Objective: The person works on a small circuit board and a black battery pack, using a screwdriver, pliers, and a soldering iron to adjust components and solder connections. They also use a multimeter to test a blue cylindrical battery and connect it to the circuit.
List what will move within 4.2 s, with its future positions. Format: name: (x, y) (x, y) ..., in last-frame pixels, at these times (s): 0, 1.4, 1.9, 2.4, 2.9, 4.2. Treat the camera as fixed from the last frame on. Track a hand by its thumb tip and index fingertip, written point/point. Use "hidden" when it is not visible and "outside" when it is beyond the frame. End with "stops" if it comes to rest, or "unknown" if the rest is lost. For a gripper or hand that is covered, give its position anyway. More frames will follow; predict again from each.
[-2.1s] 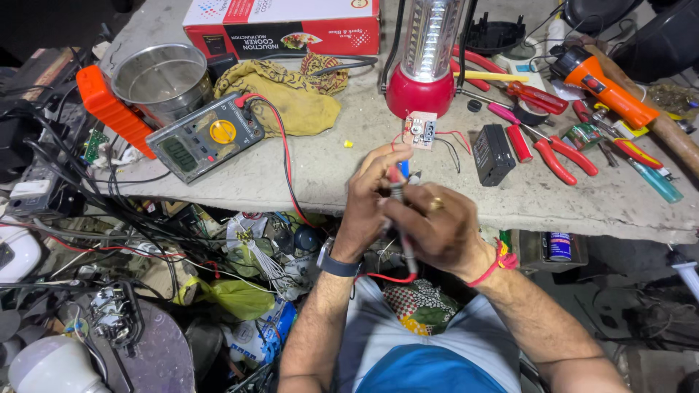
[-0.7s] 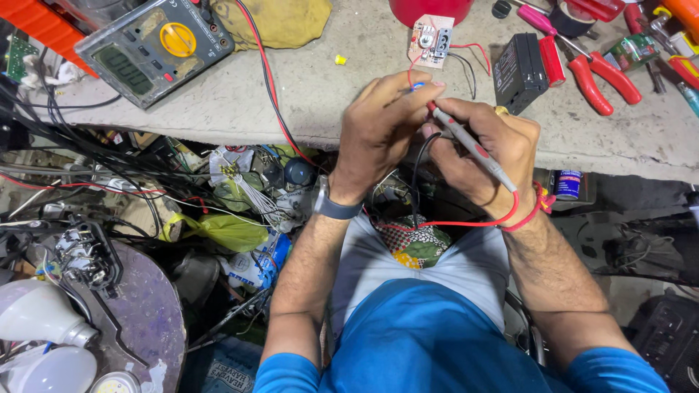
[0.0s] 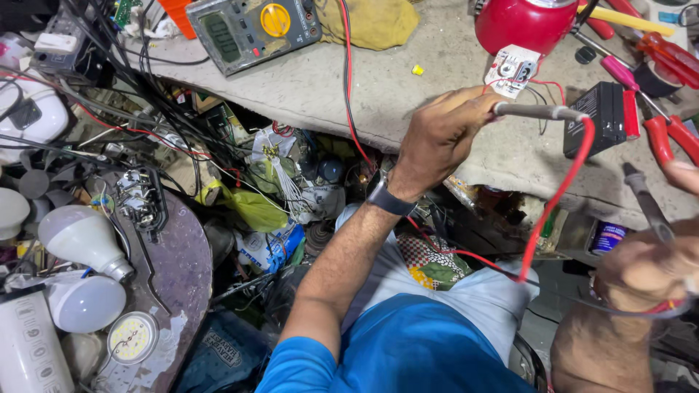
blue cylindrical battery: hidden (455, 113) (481, 102) (484, 95) (482, 94) (484, 85)
grey multimeter probe with red lead: (535, 111) (394, 48) (421, 34) (421, 18) (419, 10) outside
grey multimeter probe with black lead: (649, 205) (526, 205) (533, 188) (528, 180) stops
short thin red wire: (498, 82) (422, 54) (443, 40) (453, 36) (451, 31) (455, 24)
left hand: (489, 116)/(501, 98) (416, 85)/(436, 78) (446, 73)/(468, 65) (450, 64)/(478, 57) (450, 62)/(478, 56) (456, 52)/(487, 50)
right hand: (628, 198)/(629, 174) (502, 179)/(511, 161) (510, 162)/(516, 151) (505, 153)/(512, 144) (500, 151)/(508, 144) (503, 143)/(514, 131)

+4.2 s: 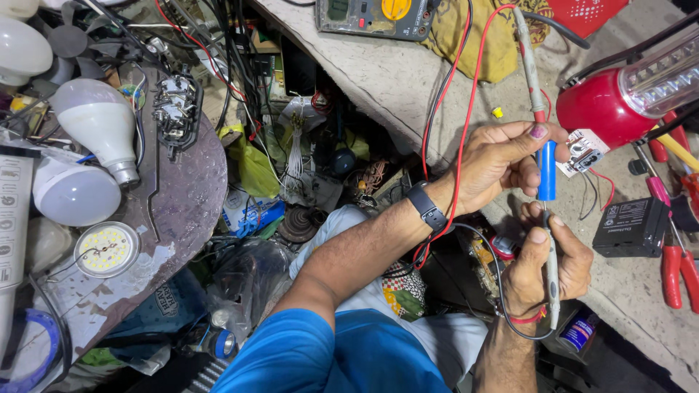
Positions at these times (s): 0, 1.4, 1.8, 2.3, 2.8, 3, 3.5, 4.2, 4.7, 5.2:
blue cylindrical battery: (546, 170) (537, 177) hidden hidden hidden hidden hidden (515, 170) (535, 163) (542, 159)
grey multimeter probe with red lead: (530, 68) (659, 158) (643, 150) (607, 163) (577, 148) (567, 153) (570, 143) (502, 101) (519, 87) (525, 69)
grey multimeter probe with black lead: (550, 267) (645, 215) (633, 210) (639, 250) (571, 285) (568, 283) (571, 284) (539, 272) (551, 260) (550, 255)
short thin red wire: (547, 104) hidden hidden hidden hidden hidden hidden (526, 118) (547, 102) (556, 99)
left hand: (537, 130)/(562, 140) (562, 191)/(555, 168) (568, 183)/(562, 161) (557, 180)/(558, 174) (552, 182)/(550, 183) (553, 181)/(550, 185) (545, 186)/(543, 180) (498, 119)/(513, 133) (520, 115)/(536, 127) (529, 112)/(543, 128)
right hand: (541, 230)/(554, 223) (596, 156)/(614, 147) (584, 153)/(593, 151) (612, 197)/(659, 179) (575, 237)/(566, 213) (571, 234)/(560, 212) (572, 235)/(555, 214) (529, 238)/(541, 224) (543, 222)/(554, 209) (542, 218)/(557, 204)

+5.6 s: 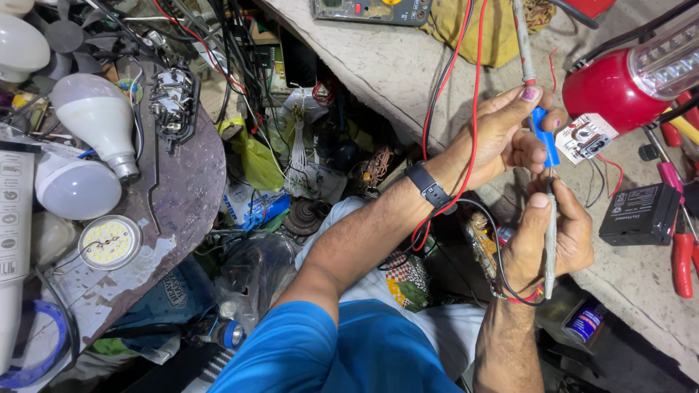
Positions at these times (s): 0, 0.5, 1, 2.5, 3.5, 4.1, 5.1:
grey multimeter probe with black lead: (550, 238) (550, 234) (555, 238) (537, 232) (531, 231) stops
right hand: (541, 199)/(556, 185) (541, 197)/(555, 182) (546, 200)/(562, 186) (531, 192)/(547, 180) (524, 188)/(543, 178) stops

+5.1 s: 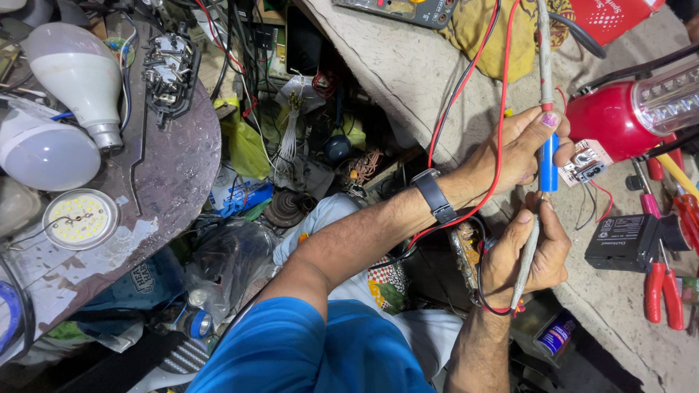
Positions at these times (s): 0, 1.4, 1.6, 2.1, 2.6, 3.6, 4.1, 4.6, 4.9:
blue cylindrical battery: (548, 163) (550, 163) (550, 163) (551, 163) (550, 163) (546, 163) (548, 187) (491, 173) (454, 163)
grey multimeter probe with red lead: (545, 59) (551, 57) (551, 56) (551, 57) (550, 56) (545, 56) (544, 111) (685, 246) (560, 135)
grey multimeter probe with black lead: (529, 253) (527, 254) (526, 255) (523, 261) (521, 259) (521, 261) (549, 295) (623, 288) (548, 171)
short thin red wire: (562, 102) (566, 100) (567, 99) (566, 101) (564, 101) (559, 105) (558, 118) (481, 117) (433, 116)
left hand: (553, 115)/(565, 136) (558, 118)/(568, 137) (559, 117)/(573, 135) (560, 118)/(573, 136) (561, 118)/(573, 136) (555, 116)/(568, 137) (548, 152)/(560, 166) (559, 198)/(571, 159) (458, 177)/(460, 131)
right hand: (526, 211)/(546, 204) (526, 208)/(537, 200) (524, 209)/(535, 200) (521, 210)/(532, 199) (520, 209)/(531, 197) (518, 211)/(524, 200) (569, 243)/(591, 225) (597, 210)/(685, 187) (585, 167)/(591, 126)

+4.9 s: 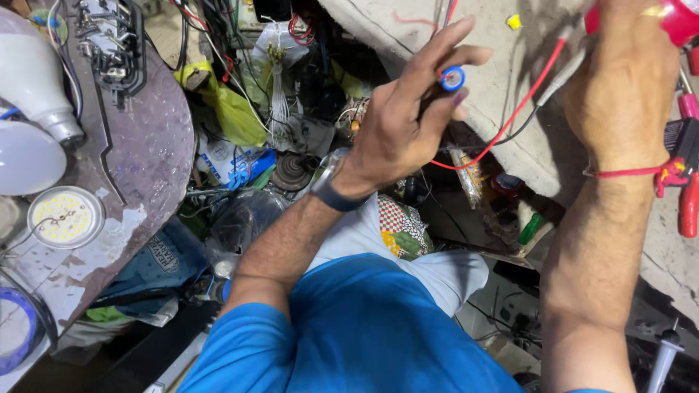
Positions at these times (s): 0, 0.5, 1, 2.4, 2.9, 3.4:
blue cylindrical battery: (452, 79) (419, 143) (430, 205) hidden hidden hidden
grey multimeter probe with red lead: (579, 22) (537, 51) hidden hidden hidden hidden
grey multimeter probe with black lead: (566, 72) (506, 108) stops
short thin red wire: (421, 24) (403, 116) (463, 160) (541, 227) hidden hidden
left hand: (459, 95)/(454, 35) (422, 157)/(390, 90) (431, 220)/(421, 157) (283, 185)/(276, 167) (350, 174)/(361, 169) (374, 31)/(379, 34)
right hand: (610, 59)/(618, 3) (509, 143)/(527, 121) (446, 190)/(455, 191) (525, 253)/(541, 252) unknown

